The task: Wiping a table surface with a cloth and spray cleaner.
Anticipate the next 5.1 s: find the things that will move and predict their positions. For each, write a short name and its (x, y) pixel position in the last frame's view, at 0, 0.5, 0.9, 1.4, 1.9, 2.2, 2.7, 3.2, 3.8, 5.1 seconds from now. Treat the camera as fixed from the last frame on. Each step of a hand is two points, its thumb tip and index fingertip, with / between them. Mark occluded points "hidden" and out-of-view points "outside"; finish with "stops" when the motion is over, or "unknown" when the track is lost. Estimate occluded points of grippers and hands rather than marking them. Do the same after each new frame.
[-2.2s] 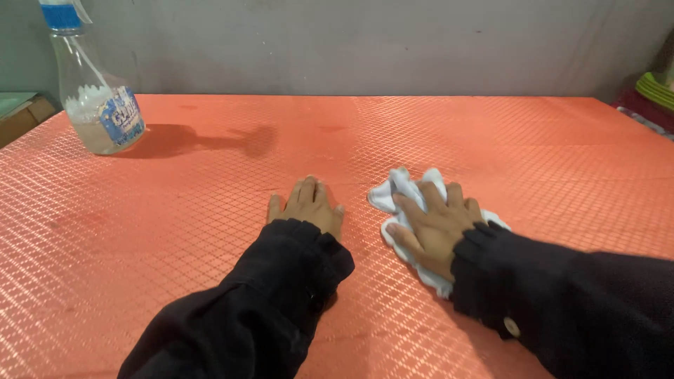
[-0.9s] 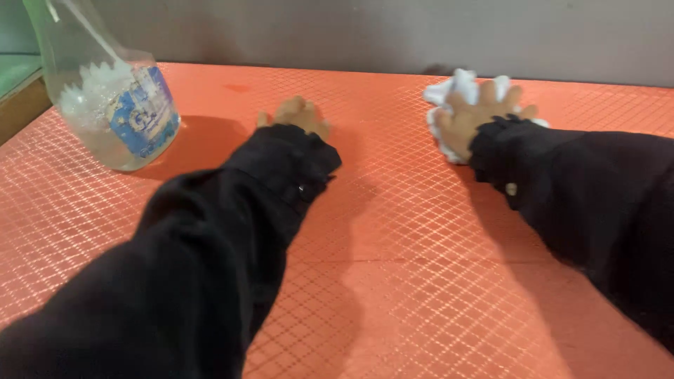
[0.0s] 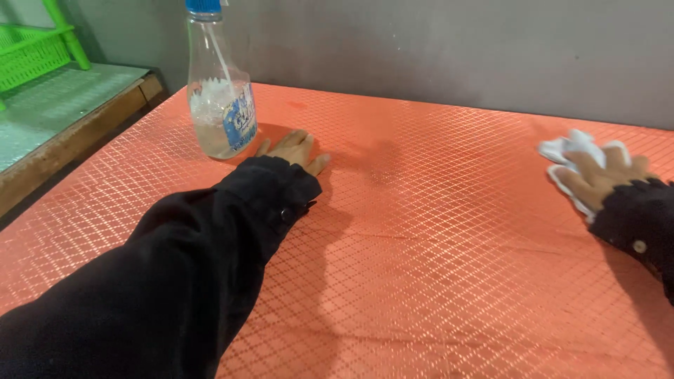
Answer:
white cleaning cloth: (582, 166) (406, 170) (500, 178) (551, 197) (394, 205) (524, 217) (540, 260) (536, 318) outside outside
left hand: (326, 158)/(307, 134) (316, 177)/(299, 148) (303, 173)/(287, 147) (308, 176)/(287, 151) (316, 183)/(295, 154) (326, 190)/(301, 160) (317, 190)/(301, 166) (304, 211)/(287, 185) (288, 241)/(272, 207) (271, 281)/(256, 238)
right hand: (439, 166)/(442, 144) (378, 176)/(387, 147) (492, 208)/(472, 183) (527, 225)/(519, 195) (371, 224)/(376, 181) (529, 258)/(491, 227) (488, 282)/(503, 230) (513, 343)/(464, 282) outside/(520, 344) outside

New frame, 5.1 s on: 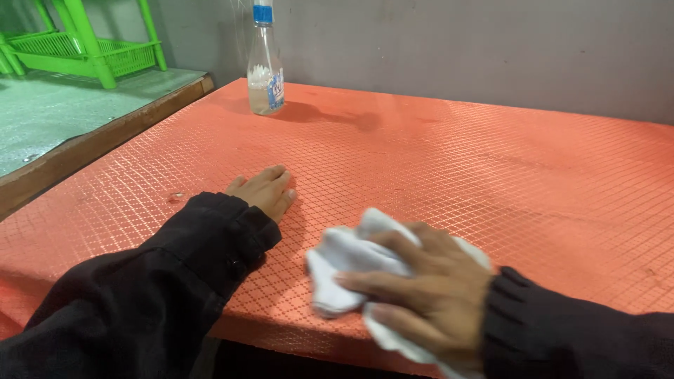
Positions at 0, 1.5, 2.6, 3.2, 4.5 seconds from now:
white cleaning cloth: (388, 276) (427, 118) (562, 102) (480, 119) (465, 168)
left hand: (293, 193)/(285, 173) (400, 123)/(393, 117) (372, 101)/(367, 94) (380, 105)/(370, 95) (374, 169)/(363, 148)
right hand: (378, 310)/(346, 282) (415, 127)/(414, 113) (541, 125)/(539, 108) (461, 123)/(473, 110) (446, 169)/(453, 154)

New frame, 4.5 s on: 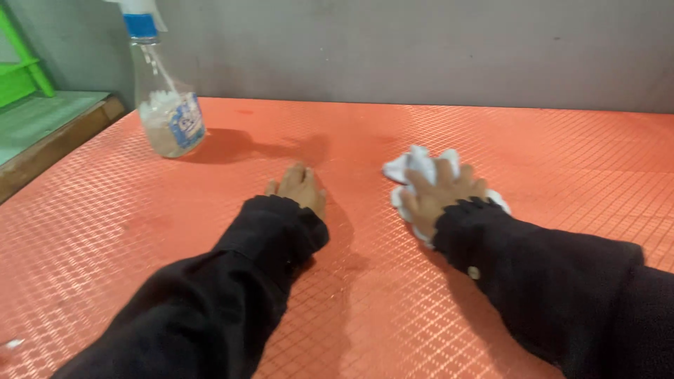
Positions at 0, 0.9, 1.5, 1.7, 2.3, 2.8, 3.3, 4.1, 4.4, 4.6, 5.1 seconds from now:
white cleaning cloth: (430, 187) (626, 259) (508, 310) (640, 305) (442, 376) outside outside (470, 199) (454, 154) (451, 132) (476, 116)
left hand: (322, 194)/(306, 168) (313, 261)/(294, 226) (310, 294)/(291, 254) (302, 301)/(282, 257) (287, 317)/(267, 268) (281, 314)/(261, 268) (335, 289)/(309, 249) (383, 196)/(358, 164) (382, 159)/(363, 136) (388, 140)/(372, 120) (407, 123)/(390, 105)
right hand: (407, 193)/(414, 170) (607, 295)/(591, 256) (470, 339)/(467, 277) (630, 352)/(591, 314) outside/(409, 317) outside outside (452, 216)/(447, 185) (438, 170)/(433, 144) (435, 147)/(432, 125) (460, 126)/(456, 112)

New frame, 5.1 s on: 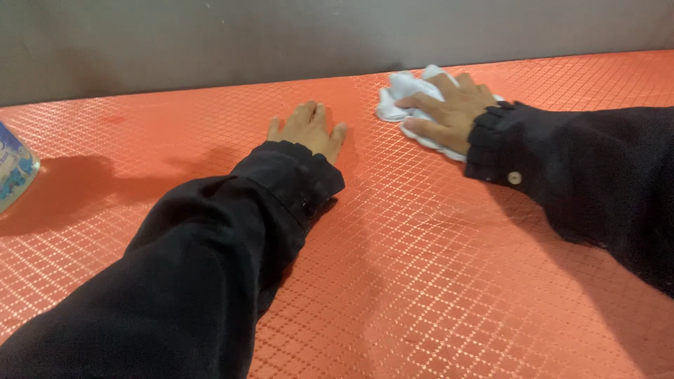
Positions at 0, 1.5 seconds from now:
white cleaning cloth: (427, 108) (533, 129)
left hand: (343, 127)/(319, 103) (312, 160)/(290, 140)
right hand: (408, 125)/(402, 104) (513, 163)/(502, 140)

